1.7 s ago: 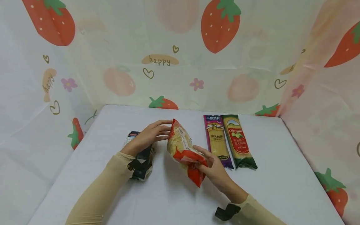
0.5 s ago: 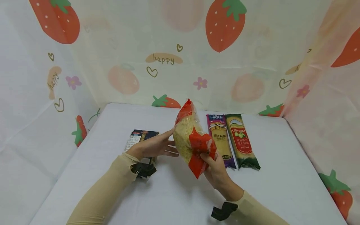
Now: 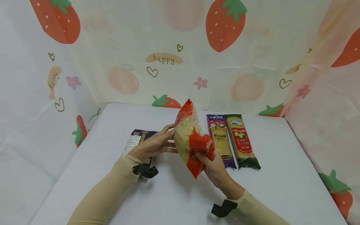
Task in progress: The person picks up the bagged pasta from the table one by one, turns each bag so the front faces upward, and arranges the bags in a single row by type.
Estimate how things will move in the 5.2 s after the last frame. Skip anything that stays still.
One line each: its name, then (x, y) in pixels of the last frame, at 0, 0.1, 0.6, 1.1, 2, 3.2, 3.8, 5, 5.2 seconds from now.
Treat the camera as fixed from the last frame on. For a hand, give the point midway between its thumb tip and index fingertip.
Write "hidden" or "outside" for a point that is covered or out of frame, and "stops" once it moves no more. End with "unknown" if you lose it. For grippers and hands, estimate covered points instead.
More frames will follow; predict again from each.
red bag of short pasta: (191, 137) (191, 138) (191, 136) (188, 136) (187, 136) (183, 132) (180, 125) (174, 125) (175, 125)
left hand: (175, 126) (175, 125) (173, 124) (170, 123) (166, 123) (164, 119) (167, 112) (165, 113) (164, 113)
right hand: (192, 144) (192, 143) (195, 143) (194, 142) (199, 139) (195, 138) (190, 131) (181, 130) (181, 132)

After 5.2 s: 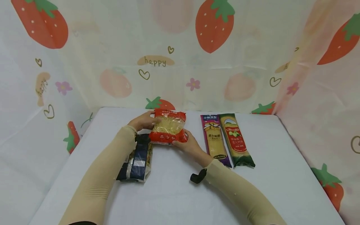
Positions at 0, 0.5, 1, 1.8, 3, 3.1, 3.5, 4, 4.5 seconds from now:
dark blue Agnesi pasta bag: (137, 157) (137, 157) (137, 157) (137, 157) (133, 158) (133, 158) (132, 160) (127, 159) (135, 148)
left hand: (158, 115) (154, 122) (144, 125) (133, 136) (132, 138) (132, 137) (130, 138) (128, 135) (130, 124)
right hand: (176, 133) (177, 134) (174, 138) (151, 155) (141, 162) (141, 162) (142, 163) (141, 161) (147, 153)

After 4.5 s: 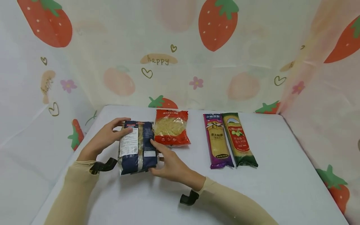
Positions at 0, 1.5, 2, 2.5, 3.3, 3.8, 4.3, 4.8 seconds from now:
dark blue Agnesi pasta bag: (138, 147) (154, 139) (154, 139) (157, 136) (163, 142) (166, 146) (167, 140) (165, 137)
left hand: (133, 123) (144, 120) (146, 121) (146, 120) (155, 125) (152, 126) (149, 128) (150, 129)
right hand: (150, 152) (166, 145) (166, 146) (170, 140) (167, 144) (170, 144) (175, 139) (173, 138)

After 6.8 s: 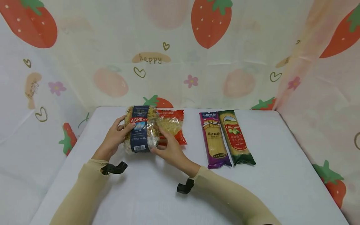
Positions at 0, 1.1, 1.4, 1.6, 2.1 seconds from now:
dark blue Agnesi pasta bag: (142, 129) (134, 125) stops
right hand: (154, 136) (144, 131) (144, 131) (144, 132) (146, 135)

